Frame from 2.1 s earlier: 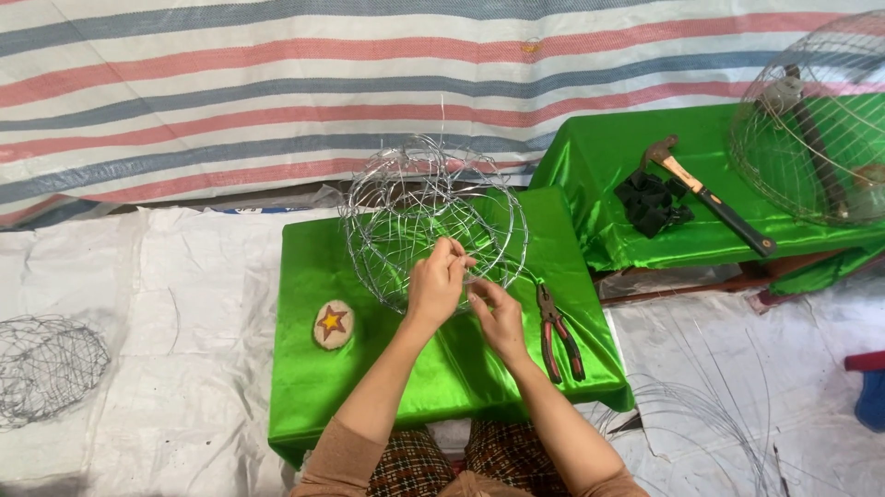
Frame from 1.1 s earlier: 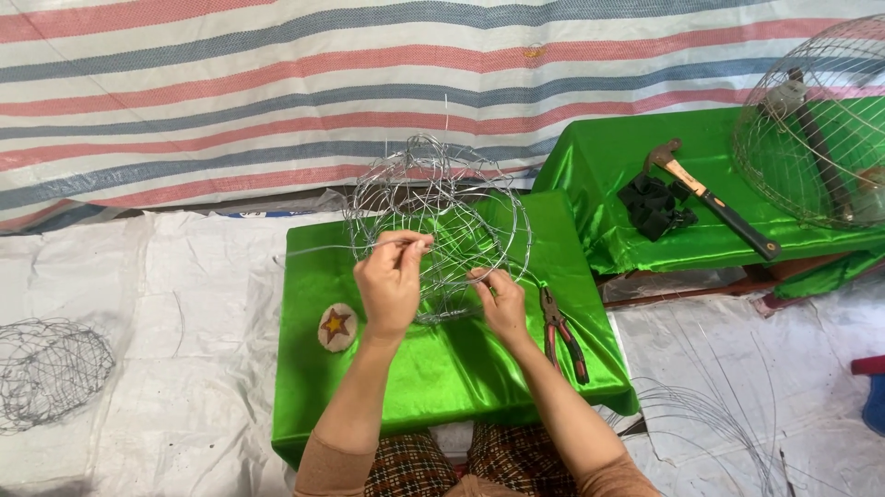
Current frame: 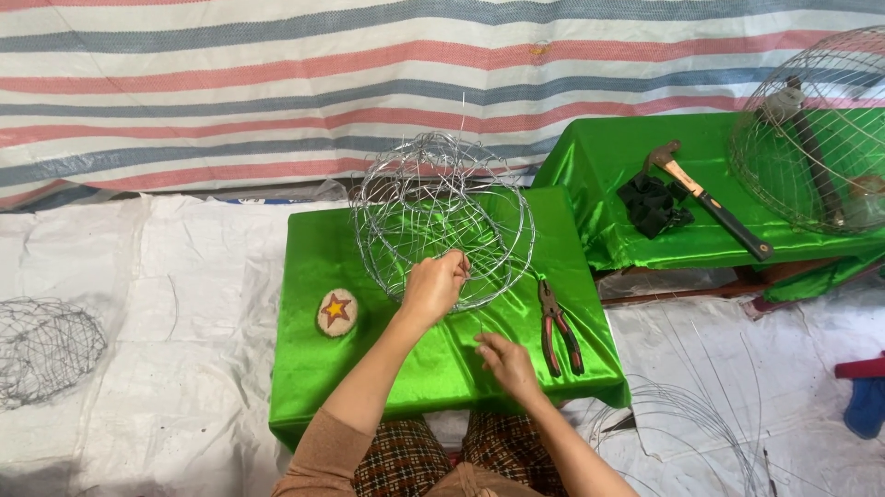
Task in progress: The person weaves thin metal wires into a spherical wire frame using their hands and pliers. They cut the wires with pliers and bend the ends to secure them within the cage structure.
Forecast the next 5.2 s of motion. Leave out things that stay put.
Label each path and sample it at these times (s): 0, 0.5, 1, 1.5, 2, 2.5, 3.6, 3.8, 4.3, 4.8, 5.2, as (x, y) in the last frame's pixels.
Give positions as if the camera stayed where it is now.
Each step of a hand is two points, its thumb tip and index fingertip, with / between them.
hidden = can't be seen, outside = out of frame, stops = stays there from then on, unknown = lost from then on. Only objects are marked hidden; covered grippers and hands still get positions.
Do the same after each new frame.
thin metal wire strand: (476, 312) (467, 314) (472, 320) (474, 336) (473, 323) (471, 320) (472, 313) (465, 314) (466, 267) (469, 265) (469, 257)
right hand: (482, 351)/(475, 339) (477, 326)/(467, 319) (481, 337)/(472, 330) (483, 353)/(472, 351) (482, 334)/(471, 323) (479, 324)/(472, 316) (469, 294)/(471, 290) (467, 285)/(468, 284) (464, 261)/(470, 259) (467, 252)/(472, 250) (467, 249)/(471, 243)

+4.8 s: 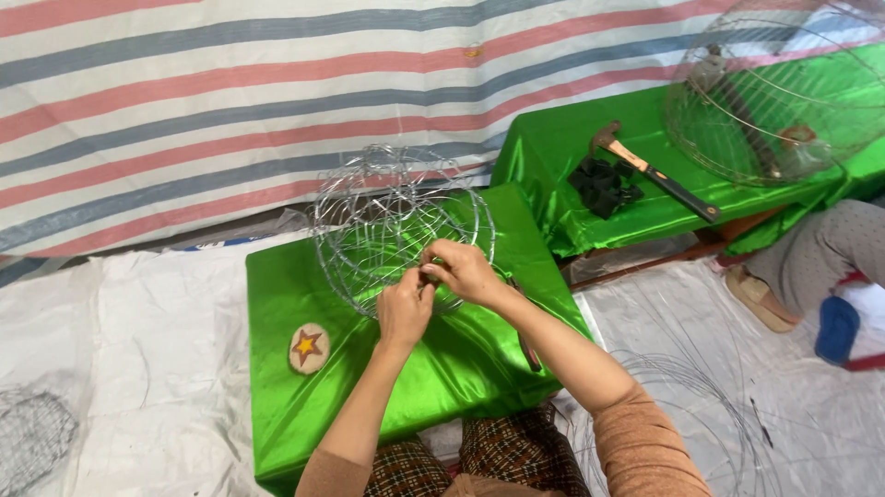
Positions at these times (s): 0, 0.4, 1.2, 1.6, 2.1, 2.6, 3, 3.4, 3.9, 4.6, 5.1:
thin metal wire strand: (426, 279) (425, 271) (438, 281) (446, 319) (445, 322) (440, 295) (442, 298) (440, 309) (437, 322) (439, 322) (445, 290)
left hand: (432, 290)/(428, 283) (430, 285)/(431, 281) (430, 285)/(437, 278) (433, 307)/(443, 300) (443, 295)/(445, 282) (446, 292)/(455, 291) (449, 291)/(452, 282) (448, 295)/(452, 287) (515, 432)/(528, 420) (438, 299)/(430, 287) (433, 289)/(434, 295)
right hand: (421, 267)/(426, 265) (422, 263)/(425, 257) (422, 260)/(429, 254) (423, 257)/(428, 255) (419, 258)/(426, 254) (424, 251)/(425, 256) (425, 249)/(427, 253) (427, 248)/(426, 250) (422, 253)/(423, 252) (421, 256)/(423, 255) (447, 264)/(450, 257)

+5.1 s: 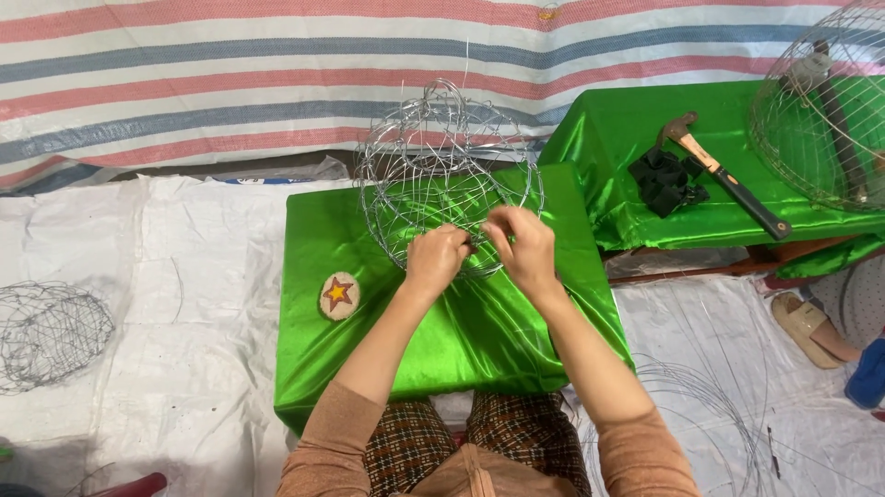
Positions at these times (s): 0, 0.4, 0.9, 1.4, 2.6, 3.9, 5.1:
spherical silver wire frame: (451, 182) (449, 183) (450, 182) (451, 180) (450, 202) (449, 195) (447, 192)
thin metal wire strand: (477, 248) (472, 272) (480, 265) (466, 219) (485, 305) (475, 282) (479, 273)
left hand: (465, 247)/(465, 253) (476, 246)/(470, 249) (475, 246)/(470, 251) (458, 248)/(464, 249) (492, 285)/(491, 278) (467, 263)/(477, 271) (431, 303)/(468, 298)
right hand: (485, 222)/(489, 215) (474, 283)/(472, 278) (485, 273)/(484, 266) (452, 175)/(460, 196) (481, 293)/(469, 300) (478, 282)/(470, 268) (480, 265)/(474, 264)

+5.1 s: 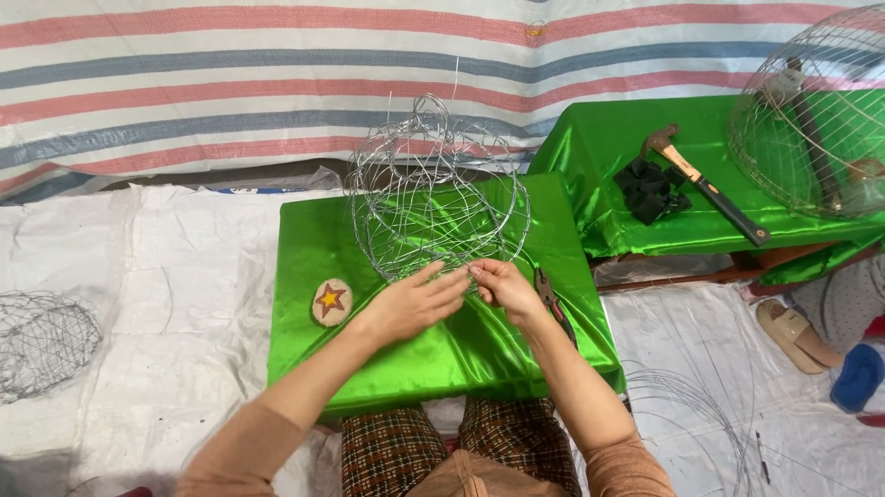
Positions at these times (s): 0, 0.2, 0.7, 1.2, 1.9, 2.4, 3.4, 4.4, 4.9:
red and black pliers: (552, 305) (552, 305) (552, 305) (552, 305) (552, 305) (550, 295) (486, 384) (489, 383) (473, 358)
thin metal wire strand: (470, 276) (470, 281) (501, 316) (468, 296) (489, 331) (462, 336) (456, 318) (446, 313) (444, 305)
left hand: (423, 305)/(459, 300) (461, 320)/(458, 321) (521, 291)/(513, 296) (458, 220)/(458, 173) (479, 364)/(494, 360) (464, 345)/(475, 331) (462, 330)/(466, 322) (439, 315)/(443, 308) (439, 315)/(441, 309)
right hand: (471, 269)/(465, 268) (471, 270)/(462, 268) (466, 281)/(461, 282) (479, 318)/(470, 316) (477, 381)/(456, 373) (541, 319)/(554, 315) (515, 440)/(507, 432) (514, 438)/(506, 428) (467, 399)/(478, 395)

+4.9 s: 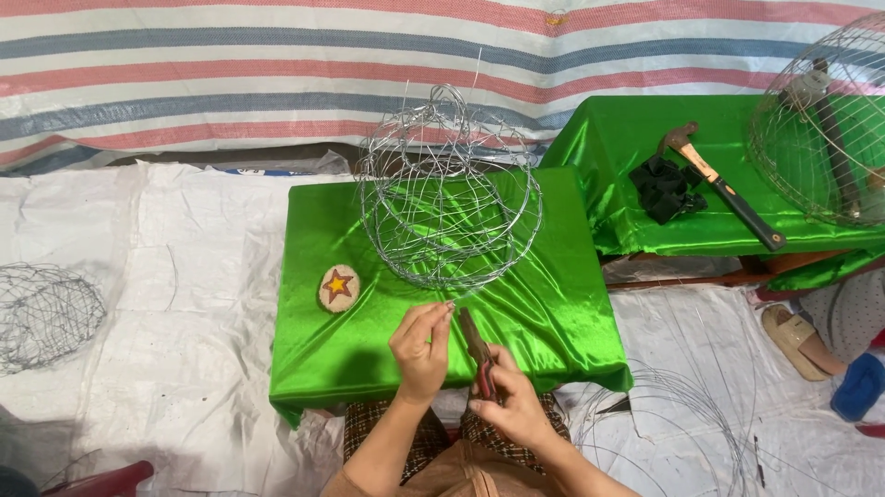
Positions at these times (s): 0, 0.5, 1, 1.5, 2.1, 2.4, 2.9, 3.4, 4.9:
red and black pliers: (483, 362) (492, 371) (488, 368) (506, 379) (502, 379) (507, 385) (508, 385) (515, 383) (536, 383)
thin metal wire strand: (454, 305) (454, 315) (457, 315) (456, 342) (389, 297) (407, 296) (475, 338) (483, 331) (499, 326)
left hand: (448, 315)/(450, 309) (448, 323)/(453, 319) (453, 326)/(457, 329) (438, 335)/(435, 355) (427, 321)/(434, 346) (456, 345)/(440, 354) (450, 327)/(433, 356) (454, 331)/(454, 338) (489, 342)/(484, 334)
right hand: (473, 402)/(483, 397) (496, 414)/(492, 407) (482, 408)/(484, 401) (526, 421)/(516, 415) (515, 420)/(513, 417) (531, 419)/(515, 419) (532, 426)/(513, 425) (524, 417)/(513, 424) (559, 419)/(550, 425)

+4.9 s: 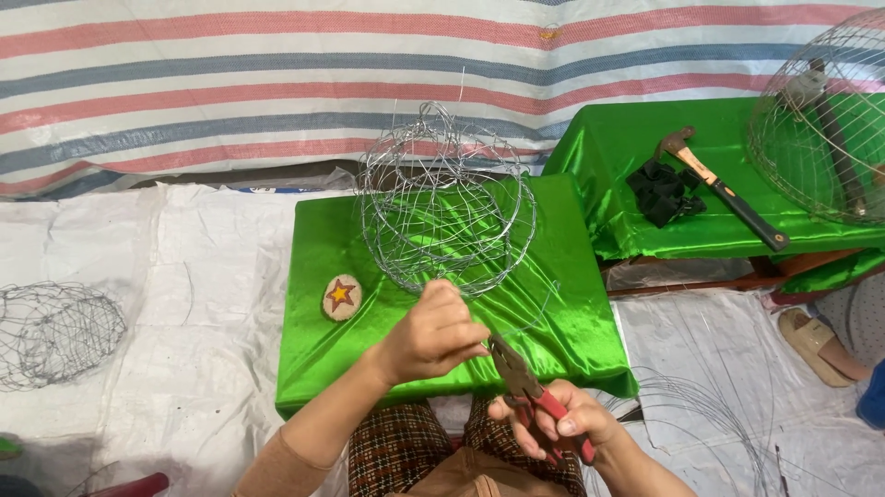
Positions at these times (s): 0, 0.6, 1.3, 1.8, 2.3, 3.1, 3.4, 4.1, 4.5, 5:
red and black pliers: (532, 391) (526, 394) (520, 405) (519, 414) (520, 412) (527, 374) (522, 366) (510, 324) (507, 314) (510, 356)
thin metal wire strand: (498, 335) (405, 281) (415, 284) (427, 284) (481, 362) (494, 307) (494, 302) (473, 293) (449, 304) (464, 331)
left hand: (487, 351)/(483, 343) (473, 347)/(446, 348) (466, 372)/(450, 381) (470, 389)/(446, 394) (467, 385)/(458, 380) (490, 323)/(488, 300) (489, 324)/(489, 312) (472, 307)/(476, 315) (446, 309)/(452, 305) (450, 325)/(457, 339)
right hand: (562, 429)/(554, 435) (549, 440)/(537, 437) (550, 440)/(538, 443) (553, 448)/(538, 451) (543, 449)/(546, 454) (544, 409)/(544, 420) (530, 404)/(532, 414) (514, 348)/(525, 355) (531, 332)/(538, 330) (522, 387)/(547, 392)

